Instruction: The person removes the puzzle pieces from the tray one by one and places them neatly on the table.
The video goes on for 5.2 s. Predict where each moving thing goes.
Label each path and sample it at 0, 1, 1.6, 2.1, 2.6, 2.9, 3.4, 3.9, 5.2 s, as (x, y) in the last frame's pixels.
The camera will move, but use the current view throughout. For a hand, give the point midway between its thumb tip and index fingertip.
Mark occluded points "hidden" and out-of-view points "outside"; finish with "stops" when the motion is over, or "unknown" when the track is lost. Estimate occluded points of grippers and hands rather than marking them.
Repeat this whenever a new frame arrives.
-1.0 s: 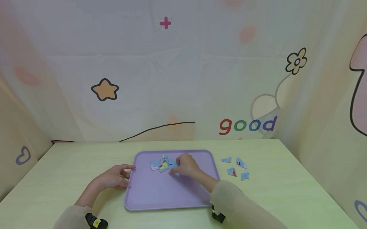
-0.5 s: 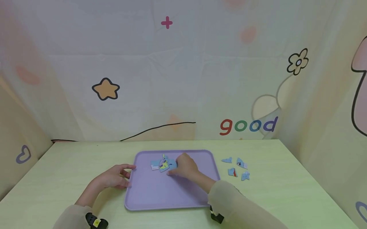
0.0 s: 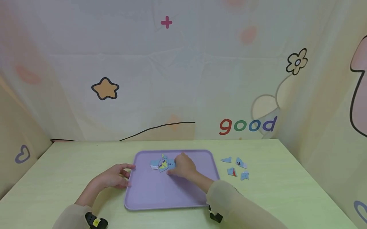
light blue puzzle piece with a dark mark: (171, 163) (184, 161) (199, 156) (216, 153) (235, 151) (244, 152) (249, 155) (250, 157) (250, 159)
right hand: (176, 167) (185, 161) (198, 156) (215, 153) (232, 152) (241, 152) (247, 155) (248, 156) (244, 154)

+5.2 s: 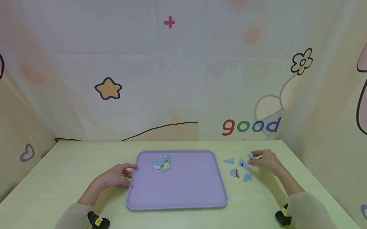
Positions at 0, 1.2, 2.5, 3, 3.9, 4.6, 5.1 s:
right hand: (247, 155) (206, 150) (171, 161) (170, 167) (169, 164) (170, 161) (175, 165)

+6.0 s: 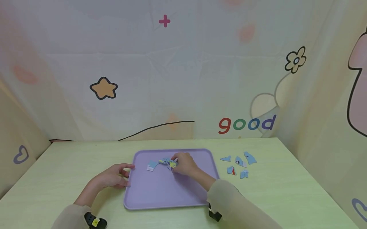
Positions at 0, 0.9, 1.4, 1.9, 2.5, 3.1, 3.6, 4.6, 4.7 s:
large blue and yellow puzzle piece: (170, 163) (177, 164) (188, 161) (210, 161) (233, 170) (239, 180) (239, 184) (237, 188) (237, 188)
right hand: (175, 162) (181, 163) (191, 160) (211, 159) (232, 169) (236, 178) (237, 182) (235, 183) (233, 179)

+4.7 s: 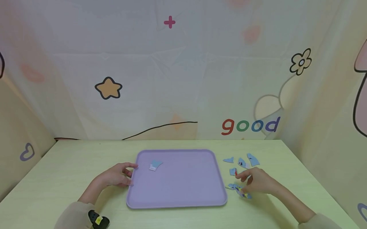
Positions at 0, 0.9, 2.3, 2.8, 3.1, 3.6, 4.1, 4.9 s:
blue and white puzzle piece: (155, 165) (155, 165) (155, 165) (154, 165) (154, 166) (158, 165) (170, 163) (198, 162)
right hand: (236, 181) (189, 163) (159, 163) (158, 163) (158, 164) (162, 162) (172, 160) (199, 159)

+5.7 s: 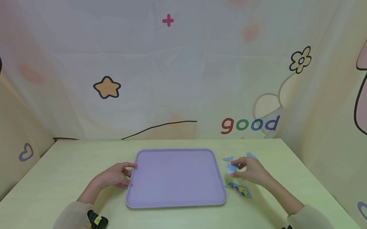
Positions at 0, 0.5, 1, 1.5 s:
blue and white puzzle piece: (232, 169) (248, 174) (255, 183) (257, 185)
right hand: (230, 166) (244, 172) (251, 179) (252, 181)

